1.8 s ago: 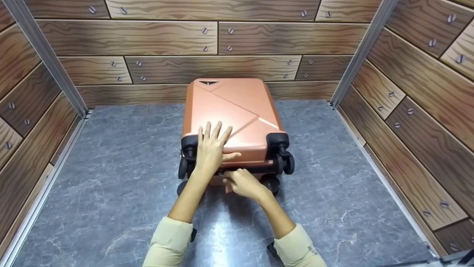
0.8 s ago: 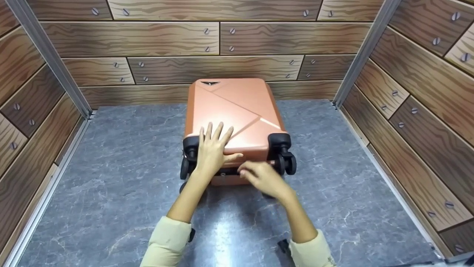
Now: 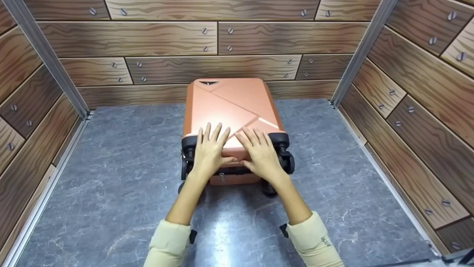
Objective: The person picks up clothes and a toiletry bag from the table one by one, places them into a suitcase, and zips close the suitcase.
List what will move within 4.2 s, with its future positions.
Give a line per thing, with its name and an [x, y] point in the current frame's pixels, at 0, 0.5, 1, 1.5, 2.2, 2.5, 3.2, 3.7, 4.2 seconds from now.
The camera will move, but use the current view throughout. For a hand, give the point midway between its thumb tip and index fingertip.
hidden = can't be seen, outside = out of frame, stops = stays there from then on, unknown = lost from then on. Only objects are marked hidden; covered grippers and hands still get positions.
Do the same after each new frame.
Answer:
small metal suitcase zipper pull: [222, 177] [222, 177] [222, 177] [223, 177] [222, 176] [221, 175] [208, 176] [207, 176] [196, 178]
left hand: [240, 148] [241, 170] [231, 187] [231, 183] [233, 181] [230, 182] [215, 181] [212, 181] [204, 182]

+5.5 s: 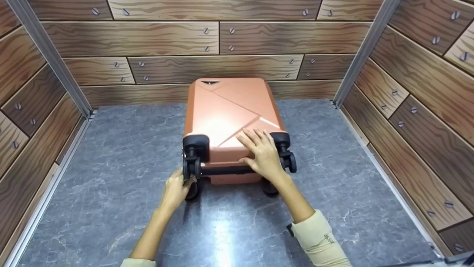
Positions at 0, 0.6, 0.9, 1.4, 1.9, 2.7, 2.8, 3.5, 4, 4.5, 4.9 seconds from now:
small metal suitcase zipper pull: hidden [187, 176] [183, 174] [181, 168] [181, 168] [181, 167] [181, 167] [182, 163] [182, 161] stops
left hand: [202, 178] [196, 179] [196, 177] [195, 177] [197, 171] [192, 173] [191, 173] [190, 169] [190, 167] [189, 165] [189, 162]

